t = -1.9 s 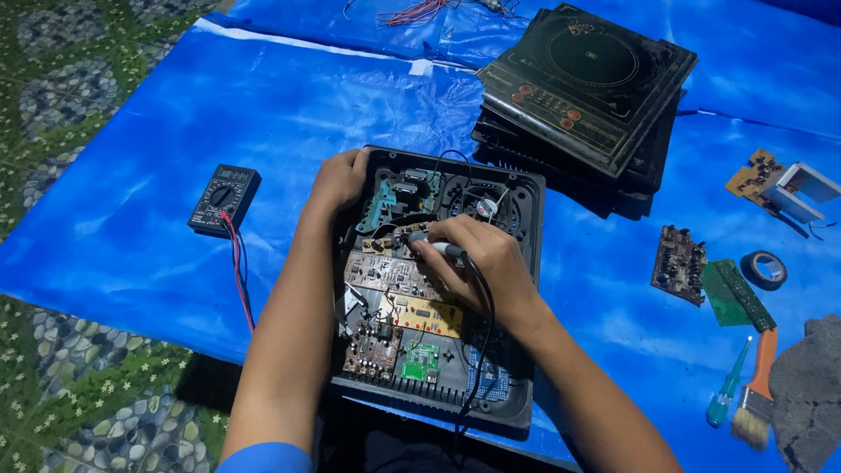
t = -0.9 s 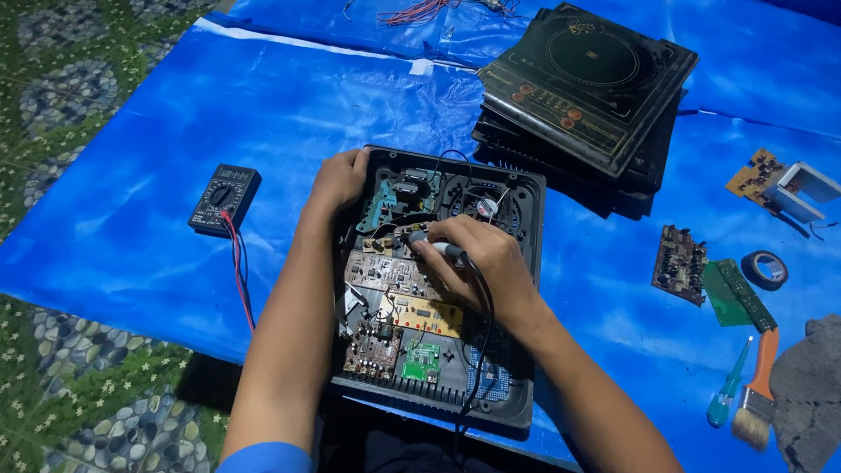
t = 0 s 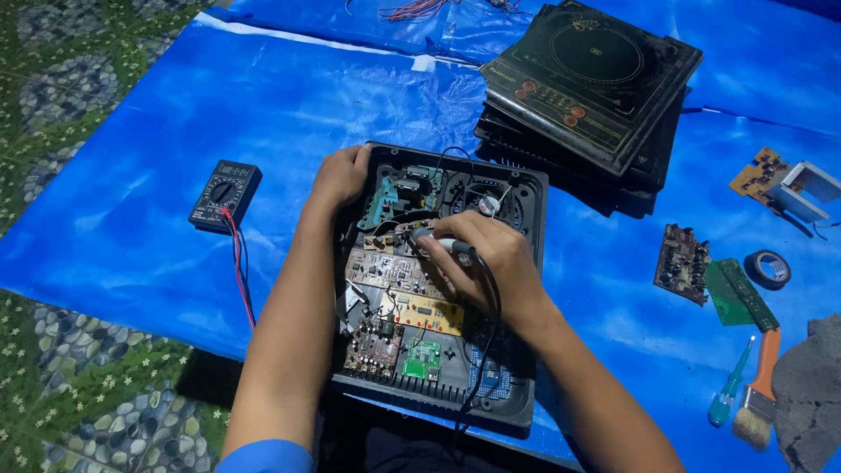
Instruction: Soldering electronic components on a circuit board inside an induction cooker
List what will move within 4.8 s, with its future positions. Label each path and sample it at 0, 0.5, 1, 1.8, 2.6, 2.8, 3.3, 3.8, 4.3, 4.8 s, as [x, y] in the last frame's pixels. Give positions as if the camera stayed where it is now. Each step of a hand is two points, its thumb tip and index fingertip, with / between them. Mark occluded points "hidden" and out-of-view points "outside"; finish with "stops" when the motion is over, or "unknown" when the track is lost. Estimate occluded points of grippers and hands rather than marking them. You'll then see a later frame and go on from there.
gray and white corded soldering iron: [442, 242] [425, 237] [416, 243] [412, 250] stops
right hand: [427, 243]/[436, 239] [426, 241]/[435, 235] [414, 244]/[423, 239] [405, 249]/[417, 246] stops

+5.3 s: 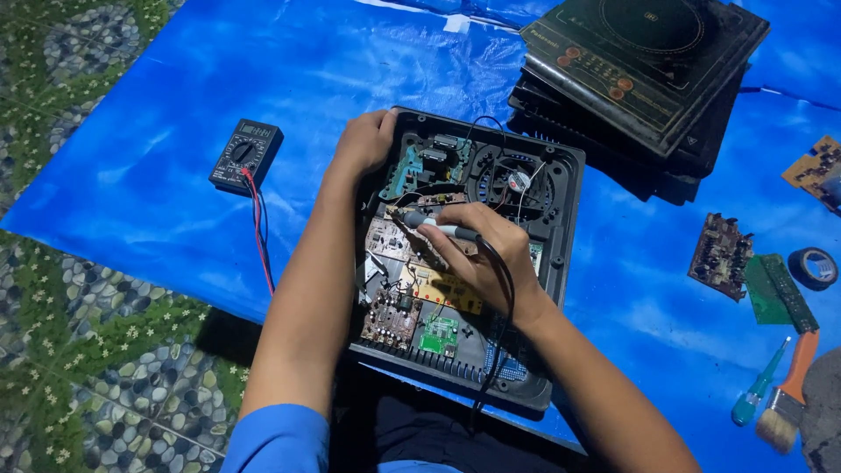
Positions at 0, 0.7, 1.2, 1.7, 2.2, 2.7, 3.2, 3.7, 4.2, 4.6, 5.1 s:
gray and white corded soldering iron: [435, 226] [435, 226] [434, 227] [434, 227] [434, 227] [434, 227] [436, 226] [474, 215] [495, 215] [492, 245] [489, 245]
right hand: [426, 227]/[438, 223] [426, 227]/[438, 224] [425, 226]/[437, 223] [424, 228]/[436, 226] [424, 228]/[436, 225] [426, 229]/[438, 226] [428, 227]/[440, 224] [467, 213]/[480, 210] [493, 215]/[504, 208] [480, 251]/[489, 239] [471, 249]/[485, 242]

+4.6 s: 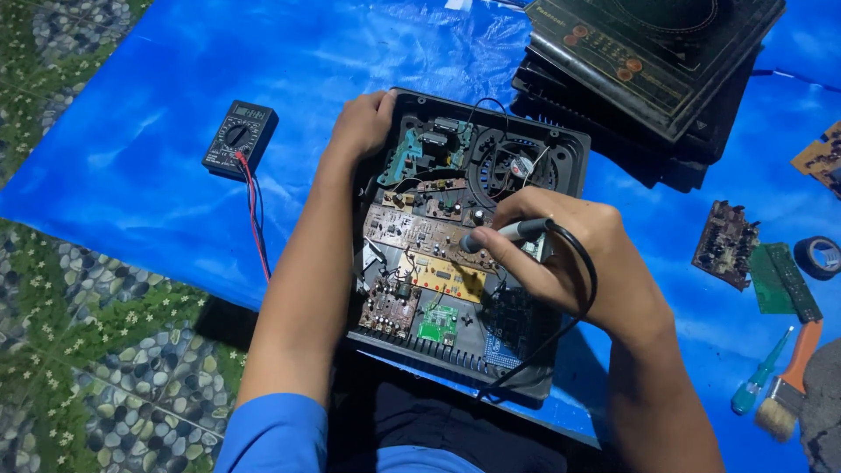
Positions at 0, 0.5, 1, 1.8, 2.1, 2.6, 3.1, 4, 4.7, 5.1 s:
right hand: [483, 243]/[493, 230] [474, 241]/[489, 233] [469, 242]/[488, 232] stops

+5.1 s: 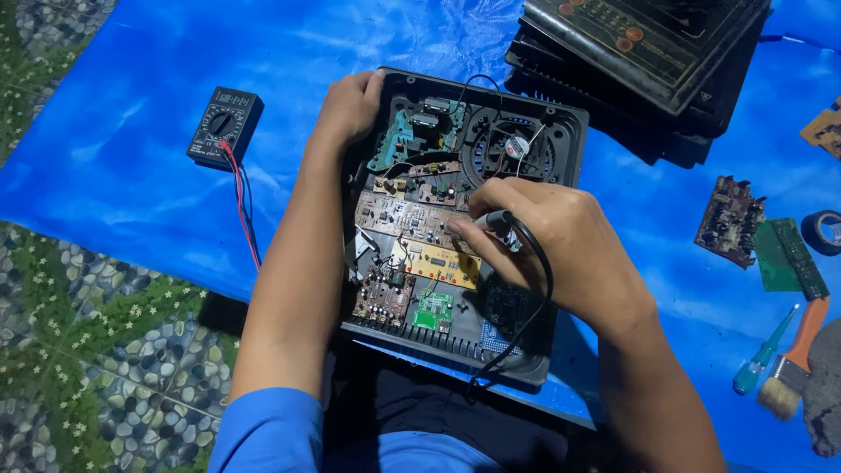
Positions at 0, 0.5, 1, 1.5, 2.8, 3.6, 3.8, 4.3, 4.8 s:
gray and white corded soldering iron: [480, 223] [479, 225] [479, 225] [487, 232] [480, 238] stops
left hand: [378, 74]/[378, 95] [378, 73]/[378, 94] [379, 74]/[378, 90] [380, 73]/[377, 83] [379, 73]/[382, 83] stops
right hand: [457, 228]/[478, 219] [457, 228]/[477, 217] [456, 228]/[477, 218] [462, 236]/[484, 224] [465, 242]/[474, 235] [474, 247]/[473, 233] [472, 247]/[469, 233] [461, 252]/[481, 238] [471, 239]/[479, 233]

